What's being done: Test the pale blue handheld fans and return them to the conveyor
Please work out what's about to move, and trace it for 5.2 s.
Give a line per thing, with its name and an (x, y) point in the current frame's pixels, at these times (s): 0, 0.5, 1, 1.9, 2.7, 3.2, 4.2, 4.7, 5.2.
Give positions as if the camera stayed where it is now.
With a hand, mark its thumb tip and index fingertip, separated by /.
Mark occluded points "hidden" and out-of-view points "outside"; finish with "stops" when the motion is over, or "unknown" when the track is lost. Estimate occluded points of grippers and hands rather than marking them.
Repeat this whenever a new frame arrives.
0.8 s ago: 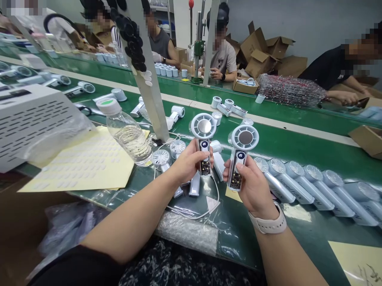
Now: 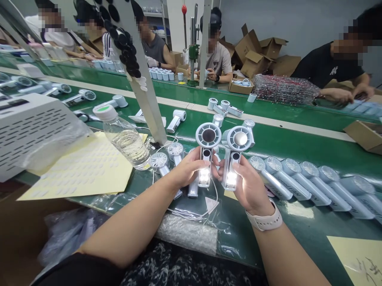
pale blue handheld fan: (207, 151) (206, 152) (209, 158) (217, 155) (204, 168) (170, 150) (354, 150) hidden hidden
pale blue handheld fan: (236, 155) (237, 156) (240, 160) (245, 160) (243, 174) (315, 177) outside hidden hidden
pale blue handheld fan: (218, 122) (218, 122) (218, 122) (218, 122) (218, 122) (218, 122) (218, 122) (218, 122) (236, 120)
left hand: (213, 165)/(214, 156) (203, 148)/(206, 148) (220, 171)/(217, 154) (214, 161)/(212, 150) (212, 175)/(216, 163) (196, 164)/(199, 151) (219, 159)/(218, 140) (219, 161)/(217, 145) (218, 170)/(220, 150)
right hand: (230, 160)/(227, 160) (244, 151)/(228, 159) (249, 155)/(234, 153) (247, 154)/(246, 143) (233, 186)/(243, 165) (288, 183)/(279, 160) (353, 171)/outside (347, 154)/(347, 157) (235, 133)/(238, 130)

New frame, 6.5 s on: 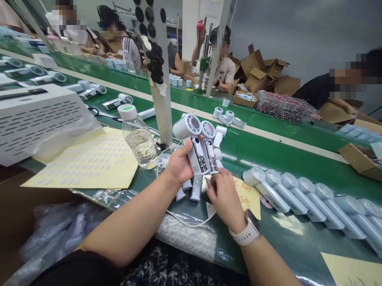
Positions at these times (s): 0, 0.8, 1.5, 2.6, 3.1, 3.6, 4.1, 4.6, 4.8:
pale blue handheld fan: (192, 141) (195, 148) (190, 148) (207, 147) (210, 149) (210, 150) (211, 153) stops
pale blue handheld fan: (208, 144) (209, 144) (208, 145) (245, 161) (243, 163) (236, 165) stops
white charging cable: (194, 225) (194, 233) (195, 227) (197, 218) stops
left hand: (192, 138)/(203, 139) (177, 141)/(202, 154) (175, 138)/(200, 155) (210, 148)/(216, 148) (221, 163)/(218, 153) (219, 161)/(214, 154) (221, 165)/(215, 158) stops
right hand: (211, 184)/(208, 184) (207, 181)/(203, 195) (212, 178)/(212, 195) (236, 170)/(236, 165) (234, 173)/(234, 167) (234, 172)/(230, 172) (235, 174)/(231, 172) (237, 171)/(233, 171) (236, 171)/(232, 172)

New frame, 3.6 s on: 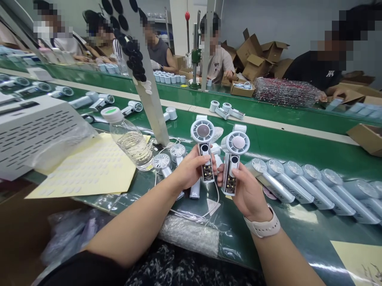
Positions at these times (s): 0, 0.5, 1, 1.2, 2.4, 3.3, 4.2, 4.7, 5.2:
pale blue handheld fan: (204, 146) (206, 150) (206, 150) (205, 150) (207, 149) (211, 158) (223, 158) (215, 176) (174, 146)
pale blue handheld fan: (234, 159) (234, 161) (237, 158) (236, 159) (237, 160) (242, 166) (249, 162) (251, 180) (328, 186)
left hand: (213, 158)/(208, 150) (214, 161)/(210, 154) (215, 161)/(212, 152) (215, 162)/(212, 152) (217, 166)/(210, 154) (213, 157)/(216, 161) (219, 168)/(219, 154) (219, 184)/(225, 169) (186, 161)/(195, 160)
right hand: (229, 167)/(226, 167) (230, 170)/(226, 168) (232, 166)/(229, 166) (231, 166)/(228, 168) (234, 162)/(230, 168) (247, 160)/(236, 171) (252, 157)/(245, 151) (226, 187)/(234, 162) (304, 188)/(295, 180)

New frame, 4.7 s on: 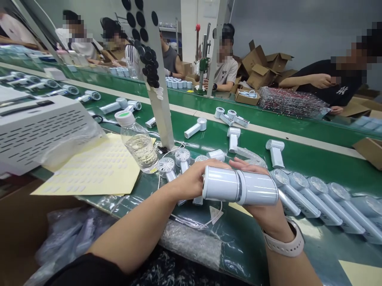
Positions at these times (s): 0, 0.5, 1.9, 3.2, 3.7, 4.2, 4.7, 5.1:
pale blue handheld fan: (221, 183) (184, 151) outside hidden hidden hidden hidden hidden
pale blue handheld fan: (258, 189) (341, 202) outside hidden hidden hidden hidden hidden
pale blue handheld fan: (233, 137) (233, 137) (233, 137) (233, 137) (233, 137) (218, 149) (204, 160) (200, 157)
pale blue handheld fan: (275, 152) (275, 152) (275, 152) (275, 152) (297, 155) (267, 157) (228, 159) (215, 152)
clear bubble wrap bag: (249, 156) (249, 156) (249, 156) (162, 137) stops
left hand: (225, 191)/(231, 176) (197, 167)/(203, 166) (235, 169)/(228, 158) (224, 188)/(232, 179) (224, 180)/(226, 178) (223, 176)/(224, 173) (209, 153)/(222, 158) (194, 149)/(214, 152)
right hand: (233, 195)/(242, 170) (316, 202)/(306, 193) outside (170, 155)/(161, 157) (285, 151)/(288, 149) unknown

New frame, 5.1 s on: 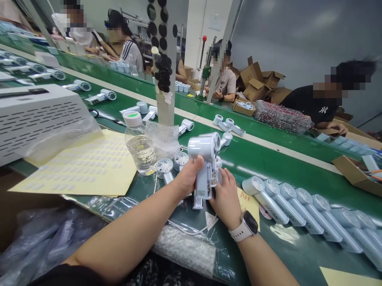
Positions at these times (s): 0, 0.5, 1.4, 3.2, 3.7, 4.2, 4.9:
pale blue handheld fan: (202, 163) (197, 157) (198, 158) (239, 150) (229, 161) stops
pale blue handheld fan: (214, 159) (211, 154) (209, 153) (219, 175) (246, 169) (245, 171) (241, 173)
white charging cable: (194, 232) (194, 243) (193, 243) (199, 228) stops
left hand: (200, 155)/(216, 160) (181, 144)/(203, 157) (185, 151)/(202, 164) (218, 179)/(220, 167) (223, 174)/(219, 163) (222, 176)/(220, 159) (221, 179)/(220, 162)
right hand: (213, 188)/(208, 185) (203, 197)/(204, 201) (210, 189)/(210, 206) (230, 182)/(226, 171) (238, 179)/(235, 173) (235, 179)/(232, 175) (234, 182)/(230, 177)

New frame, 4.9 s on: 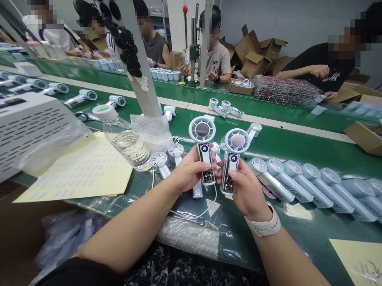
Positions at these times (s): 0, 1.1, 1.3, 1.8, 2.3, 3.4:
pale blue handheld fan: (204, 146) (205, 146) (207, 147) (213, 151) (203, 153) (213, 150)
pale blue handheld fan: (233, 157) (234, 158) (237, 157) (238, 159) (243, 167) (243, 163)
left hand: (213, 166)/(212, 148) (214, 156)/(211, 151) (218, 156)/(210, 150) (209, 153)/(207, 148) (198, 147)/(212, 159) (212, 158)/(216, 149)
right hand: (228, 167)/(225, 162) (229, 165)/(227, 161) (234, 162)/(230, 163) (245, 156)/(232, 156) (246, 161)/(237, 169) (251, 158)/(240, 156)

